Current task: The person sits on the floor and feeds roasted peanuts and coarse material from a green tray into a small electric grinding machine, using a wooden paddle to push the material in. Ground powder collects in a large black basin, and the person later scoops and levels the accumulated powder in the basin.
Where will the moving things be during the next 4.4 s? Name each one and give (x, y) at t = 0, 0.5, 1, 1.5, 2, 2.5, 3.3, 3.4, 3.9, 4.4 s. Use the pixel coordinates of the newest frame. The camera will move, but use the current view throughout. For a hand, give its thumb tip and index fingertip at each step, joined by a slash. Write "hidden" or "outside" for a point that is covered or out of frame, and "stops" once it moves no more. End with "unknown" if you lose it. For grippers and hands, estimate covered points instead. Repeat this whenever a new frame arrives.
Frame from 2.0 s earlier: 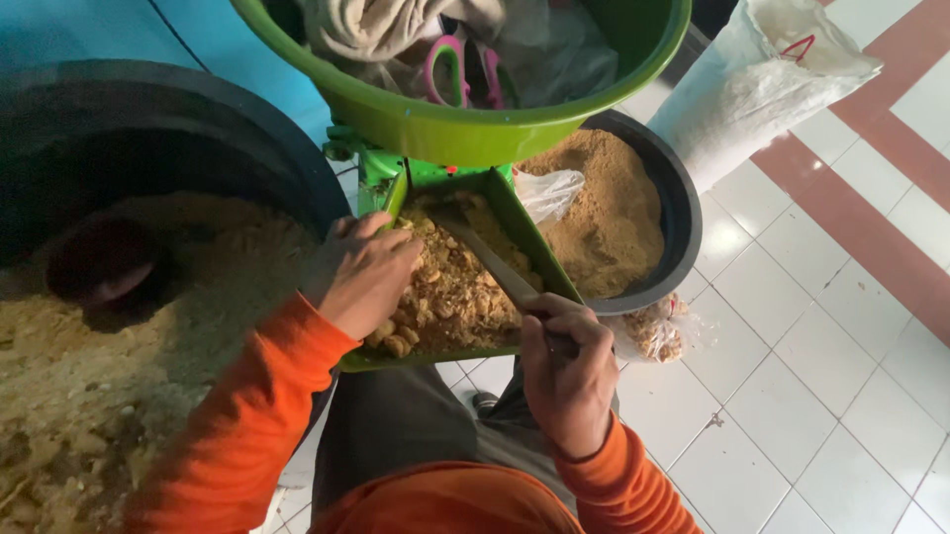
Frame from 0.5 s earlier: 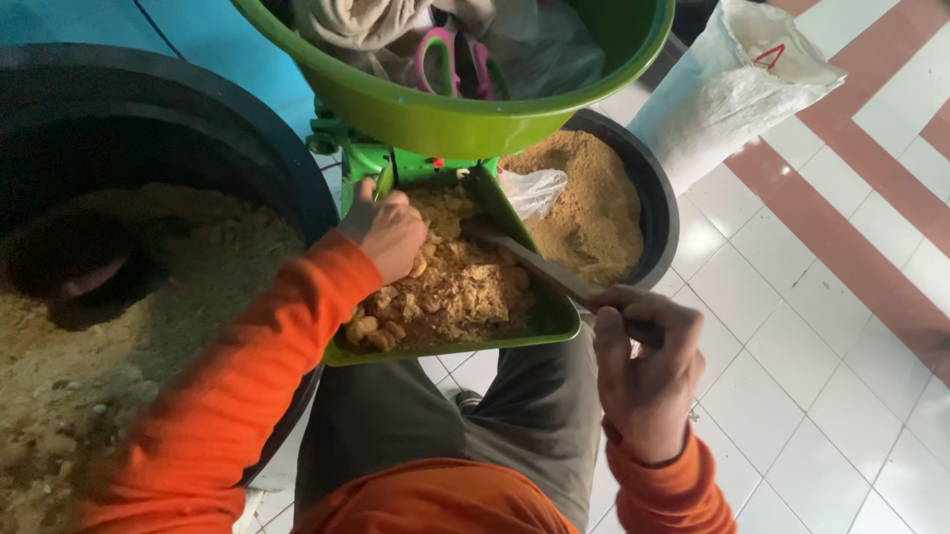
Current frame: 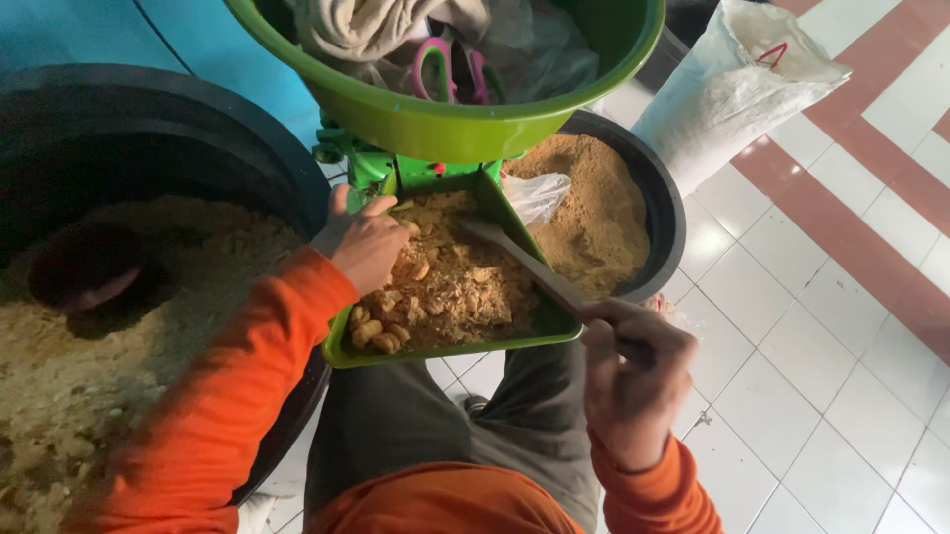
wooden paddle: (549, 280) (527, 266) (502, 266) (529, 272) (549, 289) (494, 266) (477, 260) (487, 260) (522, 274) (547, 296)
left hand: (383, 251)/(398, 243) (376, 254)/(386, 252) (382, 261)/(395, 255) (401, 228)/(404, 235) (412, 215)/(406, 222) (382, 243)/(382, 249) (378, 251)/(383, 252) (383, 246)/(388, 251) (405, 211)/(404, 217) (435, 202)/(430, 207)
right hand: (594, 317)/(628, 319) (566, 304)/(598, 308) (527, 304)/(550, 303) (552, 319)/(580, 319) (575, 319)/(605, 319) (522, 313)/(545, 307) (500, 311)/(525, 308) (512, 308)/(535, 302) (542, 310)/(566, 311) (585, 349)/(616, 353)

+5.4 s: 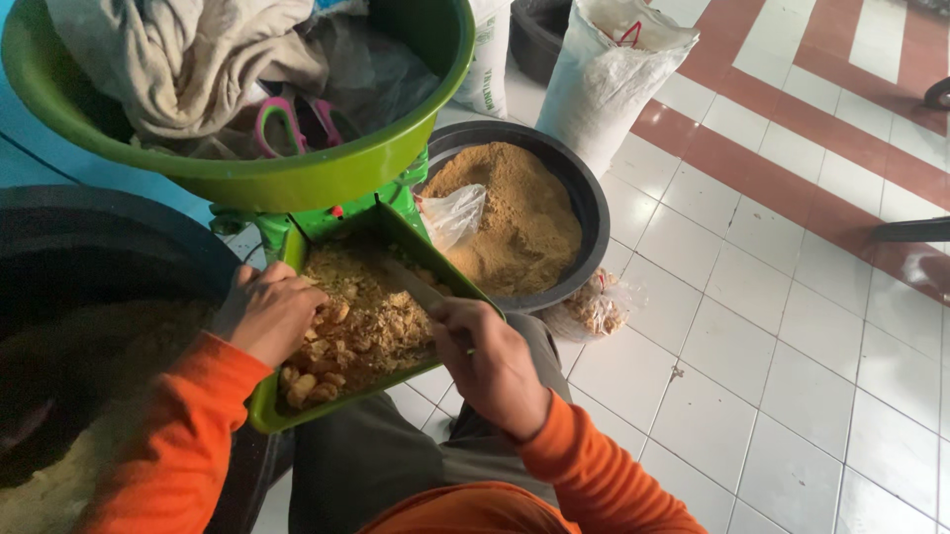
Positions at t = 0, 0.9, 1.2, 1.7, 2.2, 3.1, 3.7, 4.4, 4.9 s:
wooden paddle: (420, 291) (392, 293) (386, 295) (461, 293) (379, 286) (401, 306) (395, 311) (400, 298) (388, 292)
left hand: (303, 315)/(316, 309) (289, 332)/(291, 335) (296, 320)/(291, 327) (310, 261)/(307, 267) (319, 323)/(314, 318) (312, 302)/(309, 304) (314, 296)/(319, 299) stops
right hand: (437, 333)/(451, 323) (421, 333)/(432, 319) (419, 327)/(434, 312) (530, 313)/(545, 304) (406, 332)/(418, 320) (445, 339)/(463, 331) (438, 343)/(461, 337) (453, 331)/(468, 315) (438, 337)/(456, 324)

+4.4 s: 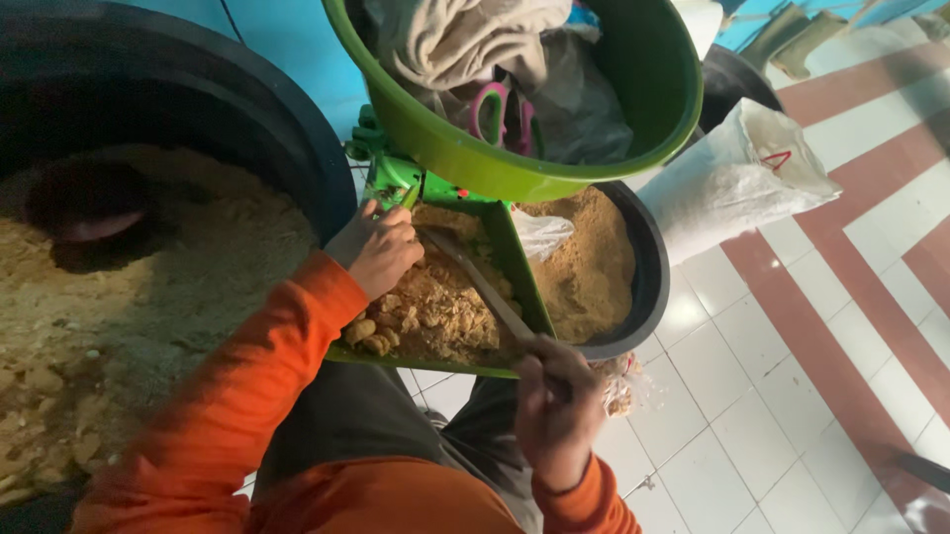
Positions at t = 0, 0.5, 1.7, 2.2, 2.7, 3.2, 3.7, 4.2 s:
wooden paddle: (491, 301) (486, 292) (484, 298) (492, 297) (508, 324) (463, 304) (475, 301) (474, 280)
right hand: (521, 355)/(546, 351) (506, 354)/(533, 353) (508, 344)/(532, 343) (523, 359)/(545, 358) (560, 383)/(582, 384) (486, 364)/(510, 367) (494, 351)/(517, 358) (480, 336)/(498, 334)

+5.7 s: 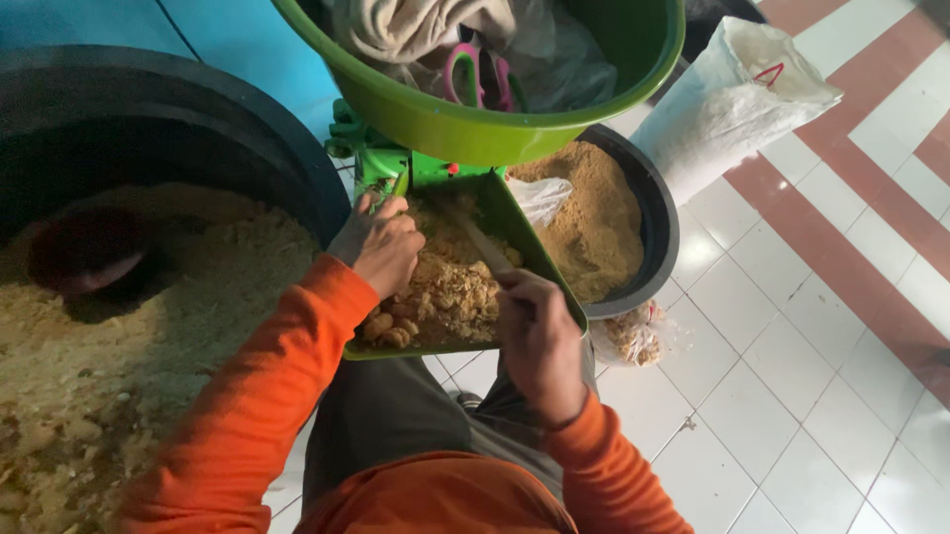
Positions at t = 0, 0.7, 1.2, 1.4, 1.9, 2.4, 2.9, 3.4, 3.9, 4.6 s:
wooden paddle: (491, 255) (561, 280) (522, 266) (519, 272) (498, 269) (514, 272) (526, 264) (559, 290) (506, 254) (482, 265)
left hand: (414, 258)/(414, 252) (430, 252)/(425, 250) (425, 287)/(421, 279) (427, 283)/(422, 275) (430, 286)/(424, 274) (444, 297)/(430, 280) (449, 293)/(440, 258) (447, 290)/(430, 260) (446, 286)/(425, 258) (445, 282)/(422, 262)
right hand: (507, 302)/(524, 295) (618, 326)/(648, 321) (544, 314)/(569, 314) (546, 307)/(570, 310) (533, 307)/(558, 310) (556, 315)/(572, 311) (553, 312)/(573, 309) (606, 339)/(633, 336) (526, 303)/(545, 298) (520, 315)/(545, 317)

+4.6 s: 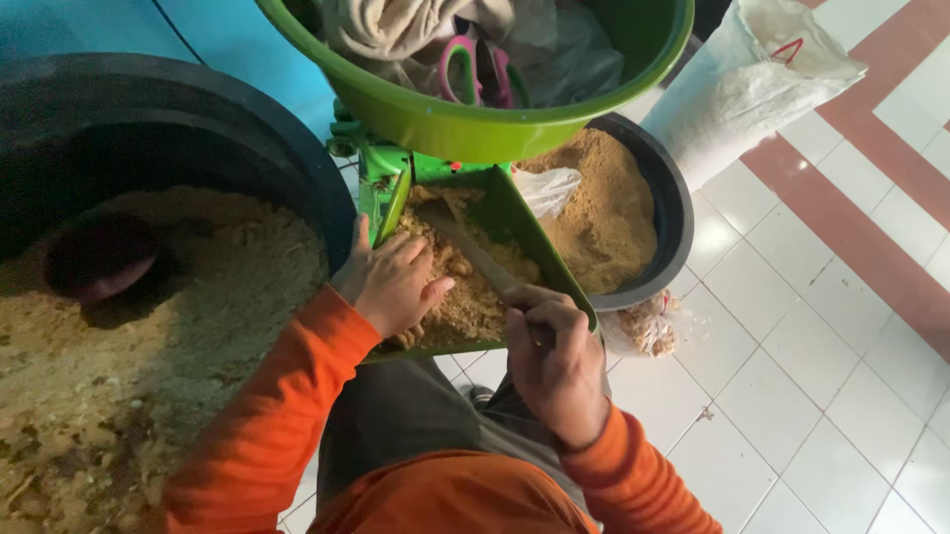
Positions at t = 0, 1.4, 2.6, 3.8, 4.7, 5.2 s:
wooden paddle: (485, 266) (500, 278) (489, 260) (494, 258) (508, 259) (535, 270)
left hand: (451, 281)/(428, 261) (440, 277)/(421, 271) (423, 286)/(399, 281) (393, 246)/(385, 252) (405, 239)/(396, 248) (413, 244)/(417, 238)
right hand: (526, 316)/(552, 318) (530, 310)/(556, 311) (522, 312)/(541, 310) (531, 301)/(566, 304) (527, 304)/(545, 297) (548, 298)/(570, 296)

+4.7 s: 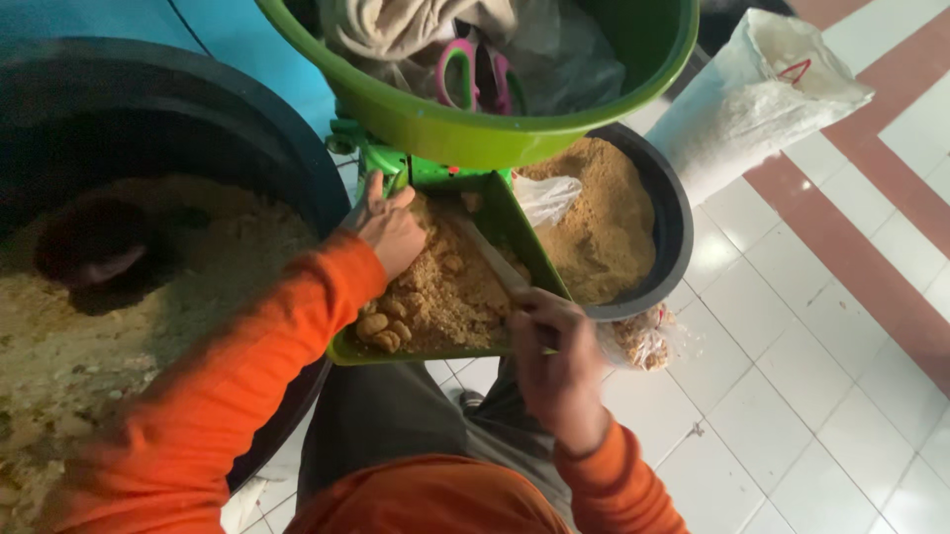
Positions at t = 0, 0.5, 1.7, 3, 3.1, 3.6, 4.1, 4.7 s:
wooden paddle: (499, 267) (526, 279) (567, 303) (516, 266) (536, 279) (515, 268) (530, 289) (478, 285)
left hand: (400, 240)/(391, 249) (407, 246)/(412, 240) (426, 255)/(428, 250) (421, 248)/(414, 243) (422, 249)/(418, 241) (426, 246)/(417, 242) (423, 244)/(407, 242) (417, 253)/(404, 246)
right hand: (517, 313)/(535, 307) (538, 308)/(560, 308) (655, 359)/(672, 355) (536, 312)/(555, 308) (570, 323)/(591, 325) (534, 317)/(553, 316) (569, 340)/(592, 343) (487, 328)/(507, 325)

